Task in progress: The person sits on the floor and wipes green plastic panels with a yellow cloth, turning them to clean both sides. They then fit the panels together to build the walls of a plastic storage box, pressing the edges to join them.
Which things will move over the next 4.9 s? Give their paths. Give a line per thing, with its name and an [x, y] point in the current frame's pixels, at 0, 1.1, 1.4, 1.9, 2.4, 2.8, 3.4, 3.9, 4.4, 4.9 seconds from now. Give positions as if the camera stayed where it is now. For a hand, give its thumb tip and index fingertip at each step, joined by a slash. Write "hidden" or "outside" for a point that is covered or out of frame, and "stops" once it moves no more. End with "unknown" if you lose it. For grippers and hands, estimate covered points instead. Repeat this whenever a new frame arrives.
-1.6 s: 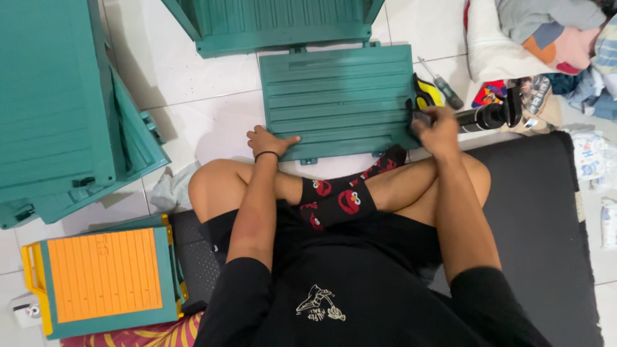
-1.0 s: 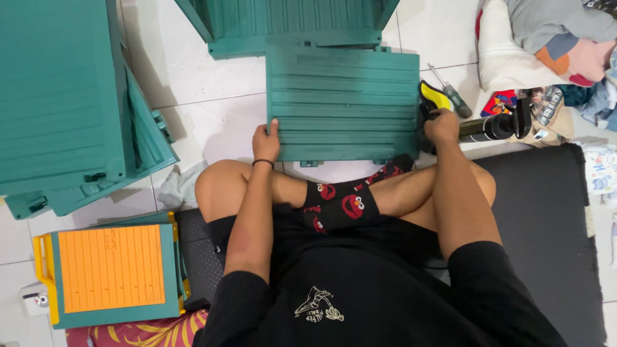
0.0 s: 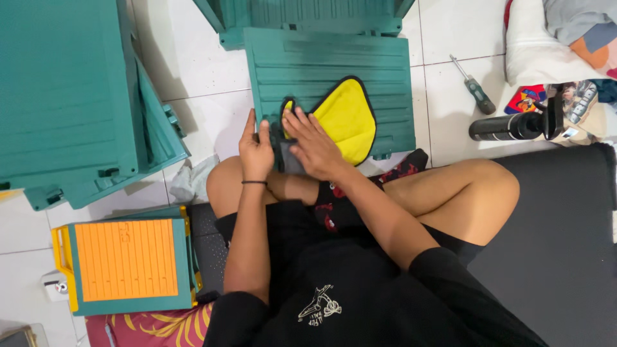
green ribbed plastic panel: [332, 94] [314, 104] [299, 90] [302, 80] [286, 62] [285, 56] [277, 58] [285, 54] [287, 55] [272, 54]
yellow and grey cloth: [334, 123] [382, 104] [398, 125] [405, 139] stops
black spray bottle: [511, 127] [511, 127] [511, 127] [506, 122] [538, 119] [572, 115] [379, 158] [357, 117] [353, 102] [399, 116]
left hand: [265, 123]/[255, 109] [257, 136]/[241, 120] [242, 126]/[225, 109] [237, 117]/[220, 90] [216, 117]/[195, 88] [217, 108]/[195, 78] [200, 89]/[185, 64] [203, 103]/[186, 79] [204, 106]/[186, 82] [194, 103]/[177, 80]
right hand: [296, 146]/[290, 121] [354, 110]/[361, 82] [413, 123]/[418, 118] [485, 123]/[512, 108] unknown

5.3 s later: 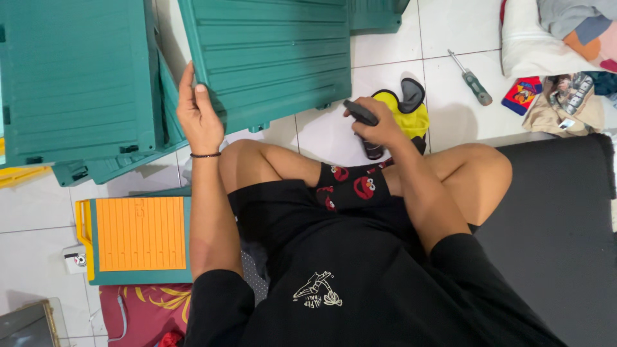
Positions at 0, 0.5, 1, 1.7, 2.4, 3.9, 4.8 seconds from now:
green ribbed plastic panel: [276, 46] [287, 56] [288, 56] [285, 57] [287, 63] [258, 54] [264, 62]
yellow and grey cloth: [401, 114] [401, 114] [401, 114] [401, 114] [347, 77] [358, 103] [352, 104]
black spray bottle: [368, 129] [369, 98] [479, 95] stops
left hand: [201, 85]/[192, 65] [214, 93]/[206, 74] [217, 97]/[210, 83] [218, 102]/[210, 86] [229, 105]/[218, 90] [213, 104]/[196, 93] [207, 96]/[193, 81]
right hand: [356, 125]/[350, 116] [376, 87]/[389, 54] [496, 69]/[519, 54] [409, 87]/[412, 106] [372, 100]/[372, 100] [356, 115]/[367, 97] [346, 131]/[347, 109]

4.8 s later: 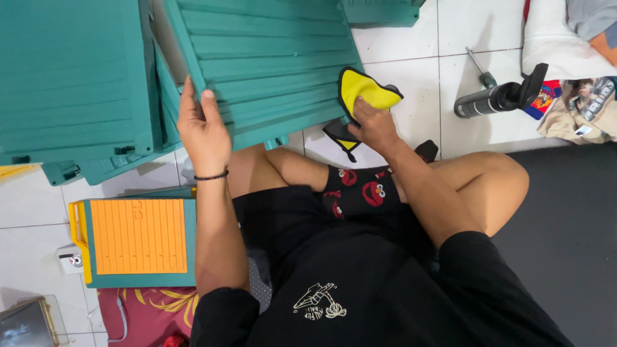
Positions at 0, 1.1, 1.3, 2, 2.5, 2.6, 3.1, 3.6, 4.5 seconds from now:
green ribbed plastic panel: [270, 56] [294, 65] [304, 68] [294, 51] [294, 56] [299, 56] [293, 74] [292, 70] [298, 80]
yellow and grey cloth: [362, 104] [340, 109] [299, 113] [298, 114] [333, 104] [310, 119] [372, 96] [327, 102] [354, 106]
left hand: [208, 93]/[192, 75] [234, 108]/[220, 91] [239, 109]/[231, 91] [242, 111]/[232, 93] [247, 119]/[239, 102] [249, 118]/[241, 100] [245, 115]/[229, 99] [239, 117]/[222, 101] [244, 124]/[225, 107]
right hand: [352, 128]/[354, 105] [350, 117]/[338, 103] [294, 151]/[282, 141] [290, 152]/[282, 140] [321, 141]/[311, 123] [303, 159]/[290, 142] [362, 95]/[364, 77] [317, 131]/[310, 109] [344, 126]/[336, 112]

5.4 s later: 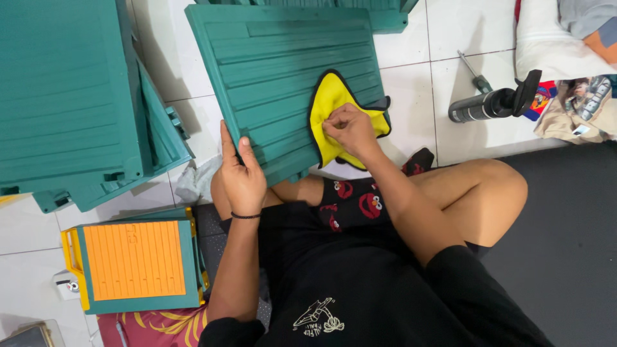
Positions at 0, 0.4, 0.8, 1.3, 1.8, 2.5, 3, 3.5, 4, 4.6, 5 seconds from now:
green ribbed plastic panel: [294, 87] [294, 86] [294, 87] [292, 88] [289, 87] [293, 91] [288, 91] [282, 90] [285, 89] [292, 88] [284, 94]
yellow and grey cloth: [343, 118] [349, 115] [369, 117] [358, 117] [386, 111] [305, 120] [396, 104] [351, 105] [316, 109] [332, 102] [354, 100]
left hand: [245, 141]/[222, 123] [245, 140]/[223, 120] [245, 138]/[222, 118] [241, 139]/[218, 119] [237, 139]/[215, 121] [240, 139]/[218, 121] [238, 138]/[215, 120] [233, 137]/[208, 119] [239, 147]/[212, 130] [244, 145]/[216, 126] [239, 144]/[212, 126]
right hand: [331, 126]/[334, 125] [336, 122]/[340, 121] [350, 116]/[354, 115] [341, 121]/[345, 119] [367, 111]/[367, 109] [284, 147]/[276, 126] [366, 96]/[378, 76] [335, 122]/[334, 100] [304, 143]/[297, 128] [310, 132]/[304, 109] [343, 115]/[331, 98]

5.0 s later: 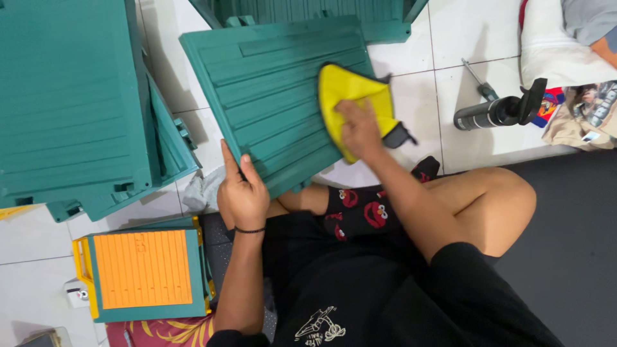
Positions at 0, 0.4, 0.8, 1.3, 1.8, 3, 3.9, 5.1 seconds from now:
green ribbed plastic panel: [289, 104] [284, 100] [289, 101] [292, 113] [288, 107] [295, 106] [295, 102] [336, 133]
yellow and grey cloth: [359, 108] [386, 107] [285, 134] [372, 119] [329, 121] [300, 111] [270, 109] [362, 113]
left hand: [245, 154]/[219, 136] [241, 149]/[213, 130] [254, 166]/[214, 135] [247, 173]/[215, 146] [249, 159]/[217, 143] [257, 162]/[223, 143] [261, 161]/[227, 140] [281, 143]/[257, 111]
right hand: [348, 123]/[336, 107] [360, 111]/[353, 98] [272, 158]/[250, 144] [358, 122]/[348, 110] [312, 152]/[307, 141] [286, 147]/[276, 120] [259, 147]/[244, 125] [332, 130]/[331, 114]

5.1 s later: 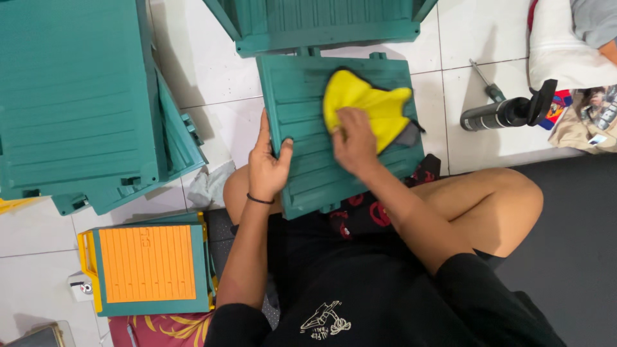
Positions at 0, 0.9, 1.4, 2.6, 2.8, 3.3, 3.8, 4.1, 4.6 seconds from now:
green ribbed plastic panel: [342, 131] [335, 136] [335, 143] [332, 146] [331, 144] [337, 139] [336, 144] [338, 141] [332, 145]
yellow and grey cloth: [368, 112] [413, 111] [331, 122] [401, 112] [406, 111] [312, 110] [400, 100] [322, 112] [391, 93]
left hand: [288, 140]/[264, 108] [283, 147]/[257, 114] [286, 160]/[254, 126] [282, 162]/[251, 132] [287, 158]/[252, 126] [288, 158]/[258, 122] [292, 158]/[257, 123] [294, 154]/[257, 116] [289, 156]/[253, 119]
right hand: [338, 129]/[338, 112] [382, 122]/[378, 113] [324, 142]/[307, 131] [379, 124]/[367, 115] [377, 122]/[370, 113] [297, 152]/[281, 135] [378, 122]/[372, 106] [309, 150]/[296, 131] [377, 114]/[368, 98]

